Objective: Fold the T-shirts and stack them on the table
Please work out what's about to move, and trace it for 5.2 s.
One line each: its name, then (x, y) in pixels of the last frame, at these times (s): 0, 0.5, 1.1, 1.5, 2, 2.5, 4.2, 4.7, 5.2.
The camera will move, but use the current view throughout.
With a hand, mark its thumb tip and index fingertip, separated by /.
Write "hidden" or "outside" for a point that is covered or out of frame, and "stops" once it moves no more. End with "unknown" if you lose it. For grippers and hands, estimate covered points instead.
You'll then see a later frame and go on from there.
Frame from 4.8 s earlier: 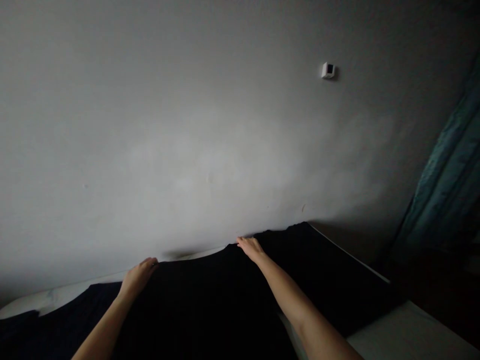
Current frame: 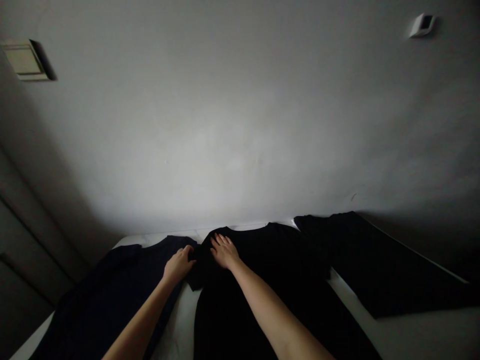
black T-shirt: (263, 300) (263, 300) (261, 299) (263, 300) (266, 313) (273, 349) (253, 315) (248, 303) (253, 291)
right hand: (211, 249)/(210, 238) (211, 249)/(211, 238) (211, 249)/(212, 237) (211, 249)/(213, 237) (208, 269)/(209, 253) outside outside outside unknown

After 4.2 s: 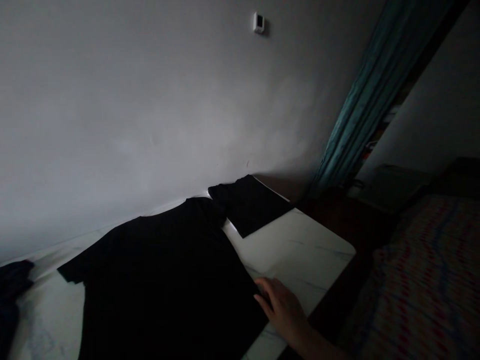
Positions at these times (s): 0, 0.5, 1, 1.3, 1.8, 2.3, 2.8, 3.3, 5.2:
black T-shirt: (165, 282) (159, 275) (166, 264) (171, 257) (169, 259) (172, 261) (175, 261) (172, 267) (172, 288)

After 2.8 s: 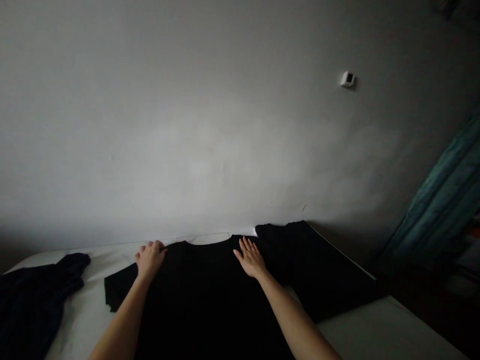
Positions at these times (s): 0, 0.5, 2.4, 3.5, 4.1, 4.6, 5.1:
black T-shirt: (209, 310) (208, 320) outside (213, 335) (224, 356) outside outside
left hand: (164, 248)/(161, 248) (171, 254)/(171, 246) unknown

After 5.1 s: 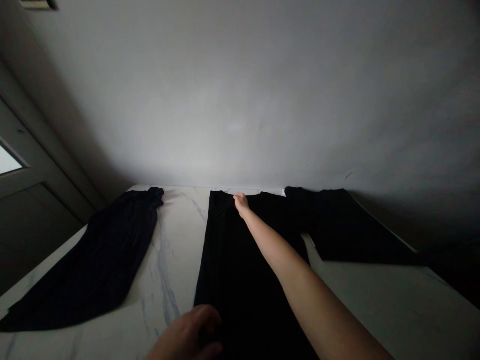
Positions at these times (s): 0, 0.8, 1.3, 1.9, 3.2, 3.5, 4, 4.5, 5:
black T-shirt: (255, 270) (250, 243) (251, 244) (250, 252) (251, 276) (250, 270) stops
left hand: (208, 347)/(221, 328) (215, 194)/(217, 193) (218, 192)/(220, 192) (221, 204)/(224, 199) (211, 246)/(217, 234) (208, 248)/(216, 236) (209, 252)/(216, 237) (207, 252)/(219, 239) (210, 255)/(221, 243)
right hand: (232, 193)/(232, 196) (229, 205)/(222, 202) (234, 200)/(228, 200) (205, 270)/(201, 246) (232, 249)/(226, 251) (221, 249)/(220, 252) (226, 252)/(222, 251) (210, 279)/(211, 248) outside/(211, 351)

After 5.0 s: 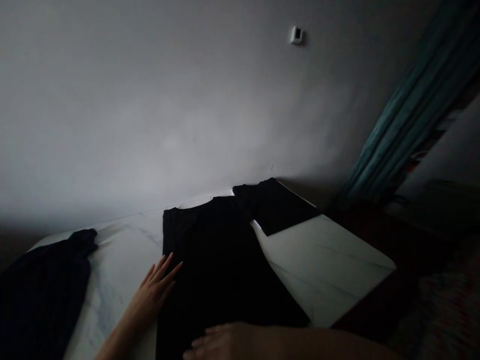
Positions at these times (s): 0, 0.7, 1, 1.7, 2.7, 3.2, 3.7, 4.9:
black T-shirt: (214, 272) (212, 243) (214, 241) (214, 250) (203, 255) (208, 261) (207, 264) (205, 267)
left hand: (172, 281)/(181, 263) (256, 216)/(253, 208) (252, 212)/(251, 206) unknown
right hand: outside (256, 242)/(256, 237) (252, 238)/(251, 231) (254, 255)/(252, 249) (254, 284)/(242, 268) (269, 294)/(264, 285) (269, 305)/(265, 301) (253, 309)/(242, 268)

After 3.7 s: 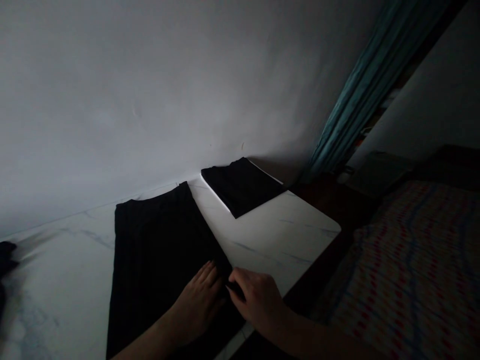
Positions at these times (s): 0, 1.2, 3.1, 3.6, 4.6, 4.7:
black T-shirt: (165, 262) (171, 261) (171, 272) (170, 269) (170, 263) (170, 260)
left hand: (219, 300)/(227, 280) (176, 214)/(168, 211) unknown
right hand: (232, 288)/(228, 286) (217, 296)/(207, 257) (238, 316)/(228, 315) (233, 323)/(227, 320) (176, 207)/(173, 202) (176, 208)/(175, 201)

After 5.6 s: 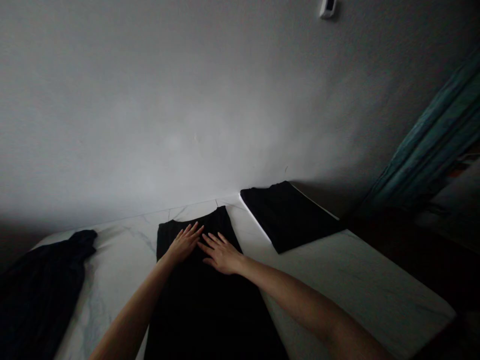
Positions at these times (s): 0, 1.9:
black T-shirt: (204, 288) (203, 316)
right hand: (201, 262)/(197, 243) outside

